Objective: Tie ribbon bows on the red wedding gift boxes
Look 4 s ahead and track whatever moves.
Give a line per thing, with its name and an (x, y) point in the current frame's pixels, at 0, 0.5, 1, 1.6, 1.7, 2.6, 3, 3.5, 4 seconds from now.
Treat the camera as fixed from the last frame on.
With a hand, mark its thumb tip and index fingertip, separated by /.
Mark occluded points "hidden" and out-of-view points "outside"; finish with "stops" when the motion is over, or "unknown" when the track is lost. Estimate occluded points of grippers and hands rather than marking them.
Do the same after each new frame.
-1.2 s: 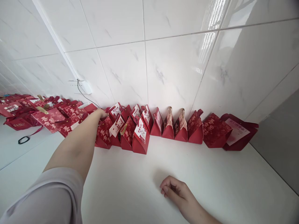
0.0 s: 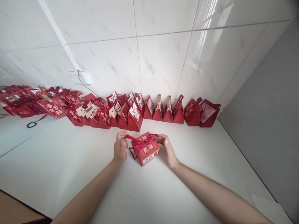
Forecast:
red gift box with ribbon bow and cord handles: (146, 149) (146, 153) (142, 150) (143, 147) (144, 147) (141, 155) (142, 156) (143, 159) (145, 162)
left hand: (128, 143)/(129, 131) (128, 141)/(130, 153) (134, 142)/(132, 143) (140, 162)/(141, 163) (140, 163)/(142, 164) (140, 148)/(139, 150) (143, 153)/(141, 151) (145, 156)/(143, 154) (147, 158)/(146, 159)
right hand: (167, 140)/(158, 136) (166, 142)/(163, 133) (155, 152)/(155, 142) (150, 165)/(145, 165) (152, 163)/(145, 163) (147, 180)/(141, 183) (155, 146)/(153, 149) (150, 152)/(151, 156) (150, 153)/(153, 160)

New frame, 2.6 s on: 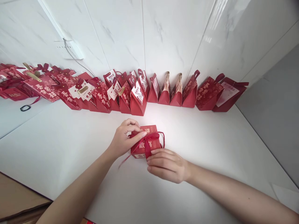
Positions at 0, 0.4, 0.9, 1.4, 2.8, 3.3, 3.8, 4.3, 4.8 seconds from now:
red gift box with ribbon bow and cord handles: (146, 141) (147, 143) (149, 145) (151, 150) (153, 152) (151, 152) stops
left hand: (145, 133)/(143, 135) (148, 139)/(146, 137) (150, 143)/(148, 140) (153, 145)/(152, 145) (147, 152)/(141, 152) (153, 150)/(150, 149) (152, 154)/(152, 146) (151, 157)/(153, 145) (151, 157)/(152, 144)
right hand: (153, 169)/(147, 173) (164, 132)/(160, 134) (157, 138)/(158, 143) (157, 139)/(161, 148) (160, 137)/(165, 146) (158, 139)/(165, 151) (159, 137)/(163, 149) (161, 137)/(156, 145) (161, 137)/(163, 149)

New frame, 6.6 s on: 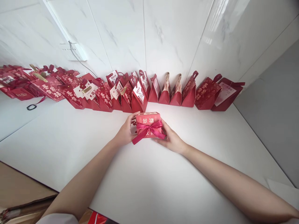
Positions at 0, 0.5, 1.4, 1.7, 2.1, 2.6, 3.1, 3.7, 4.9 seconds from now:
red gift box with ribbon bow and cord handles: (149, 126) (151, 127) (152, 121) (149, 120) (150, 119) (151, 118) (151, 117) (151, 121) (150, 121)
left hand: (145, 135)/(140, 113) (145, 135)/(142, 113) (145, 136)/(142, 114) (140, 125)/(142, 117) (139, 127)/(144, 118) (140, 130)/(144, 119) (141, 128)/(145, 119) (149, 136)/(144, 117) (140, 124)/(146, 119)
right hand: (155, 140)/(159, 116) (156, 137)/(161, 114) (158, 133)/(159, 117) (158, 133)/(157, 118) (159, 131)/(157, 118) (159, 130)/(157, 118) (161, 130)/(164, 114) (164, 126)/(165, 119) (160, 133)/(161, 114)

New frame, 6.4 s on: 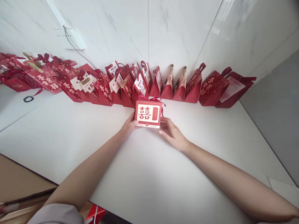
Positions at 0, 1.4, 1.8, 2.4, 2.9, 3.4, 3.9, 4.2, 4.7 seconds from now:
red gift box with ribbon bow and cord handles: (148, 114) (153, 117) (154, 117) (154, 118) (153, 117) (153, 113) (152, 115) (150, 117) (149, 116)
left hand: (140, 121)/(143, 110) (142, 122)/(145, 113) (144, 121)/(144, 117) (145, 123)/(144, 118) (145, 124)/(145, 115) (140, 120)/(144, 110) (139, 116)/(143, 114) (143, 123)/(142, 110) (140, 118)/(145, 111)
right hand: (159, 131)/(159, 120) (163, 127)/(163, 114) (164, 126)/(163, 113) (168, 122)/(164, 112) (168, 123)/(164, 113) (169, 122)/(166, 116) (163, 126)/(166, 117) (162, 129)/(162, 120) (160, 132)/(162, 133)

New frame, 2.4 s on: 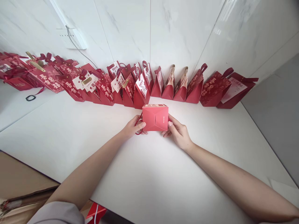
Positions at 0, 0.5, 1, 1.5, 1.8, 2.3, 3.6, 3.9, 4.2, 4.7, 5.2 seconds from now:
red gift box with ribbon bow and cord handles: (155, 118) (155, 117) (155, 113) (153, 115) (151, 117) (151, 116) (151, 116) (151, 116) (152, 117) (154, 121) (154, 135)
left hand: (146, 122)/(146, 118) (147, 124)/(146, 115) (142, 120)/(145, 110) (140, 116)/(144, 113) (145, 123)/(144, 110) (142, 118)/(147, 111) (142, 118)/(147, 111) unknown
right hand: (169, 122)/(165, 112) (169, 123)/(166, 113) (171, 122)/(168, 116) (164, 126)/(168, 117) (164, 129)/(163, 120) (161, 132)/(163, 133) (160, 132)/(163, 132) (160, 132)/(163, 132) (162, 130)/(166, 131) (170, 122)/(170, 122) (168, 123)/(166, 123)

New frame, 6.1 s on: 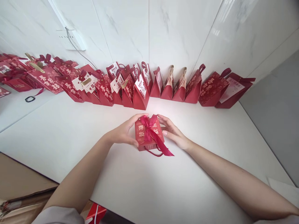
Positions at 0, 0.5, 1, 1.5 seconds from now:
red gift box with ribbon bow and cord handles: (149, 133) (149, 134) (150, 134) (141, 124)
left hand: (140, 142)/(147, 114) (132, 114)/(132, 118) (135, 120)/(132, 125) (118, 105)/(111, 111)
right hand: (163, 131)/(158, 116) (167, 122)/(167, 115) (166, 125)/(165, 120) (173, 125)/(171, 120)

